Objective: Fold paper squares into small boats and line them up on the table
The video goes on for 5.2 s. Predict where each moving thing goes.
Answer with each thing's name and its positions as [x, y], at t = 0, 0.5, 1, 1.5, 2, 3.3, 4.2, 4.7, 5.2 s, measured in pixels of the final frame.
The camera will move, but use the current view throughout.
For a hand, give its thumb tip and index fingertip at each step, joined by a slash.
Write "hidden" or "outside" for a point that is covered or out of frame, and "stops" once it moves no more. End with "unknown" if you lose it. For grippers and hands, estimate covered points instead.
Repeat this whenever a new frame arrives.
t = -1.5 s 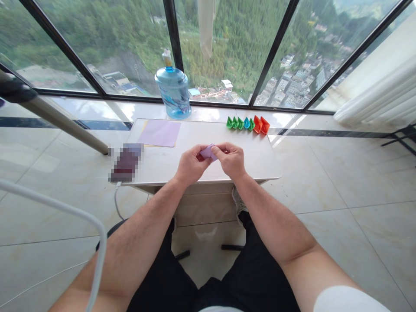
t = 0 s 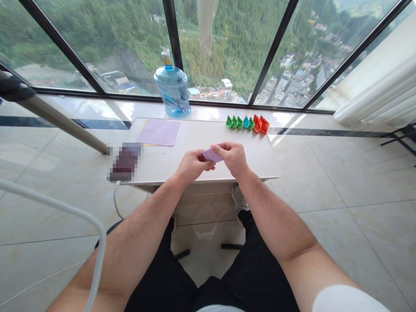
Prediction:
folded purple paper: [212, 155] [211, 160] [206, 154] [204, 151] [205, 145] [206, 152] stops
left hand: [217, 163]/[215, 161] [215, 159]/[210, 162] [213, 155]/[207, 156] [208, 150]/[204, 151] [208, 152]/[201, 138] [208, 156]/[200, 150] [209, 154]/[204, 150] stops
right hand: [211, 145]/[212, 150] [208, 149]/[211, 153] [208, 151]/[211, 154] [209, 153]/[211, 154] [211, 152]/[212, 144] [211, 155]/[213, 149] [213, 151]/[211, 149] [214, 153]/[209, 149] [216, 155]/[207, 148]

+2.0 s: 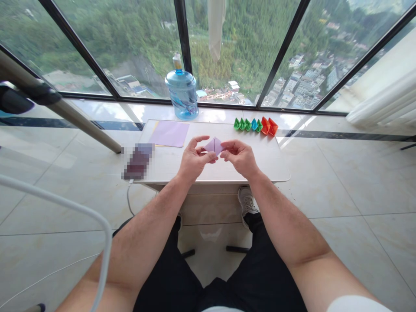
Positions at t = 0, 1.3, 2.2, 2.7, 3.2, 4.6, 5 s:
left hand: [217, 154]/[210, 139] [216, 157]/[209, 151] [218, 156]/[213, 152] stops

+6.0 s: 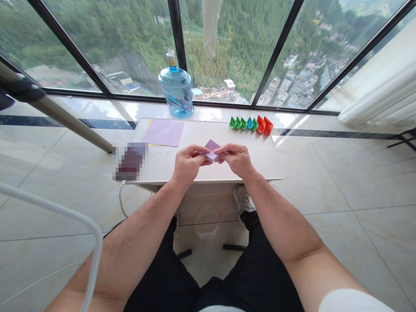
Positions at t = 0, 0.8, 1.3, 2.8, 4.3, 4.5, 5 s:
folded purple paper: [211, 151] [210, 149] [208, 148] [208, 146] [213, 149] [210, 148] [205, 142]
left hand: [212, 155]/[209, 153] [213, 153]/[204, 141] [212, 152]/[207, 148] [212, 149]/[207, 150] [209, 146]/[204, 154] [208, 146]/[203, 153] [201, 144]/[202, 148]
right hand: [218, 154]/[215, 154] [209, 154]/[213, 148] [211, 153]/[213, 154] [214, 149]/[215, 153] [209, 149]/[213, 154] [210, 148]/[214, 154] [212, 145]/[215, 146]

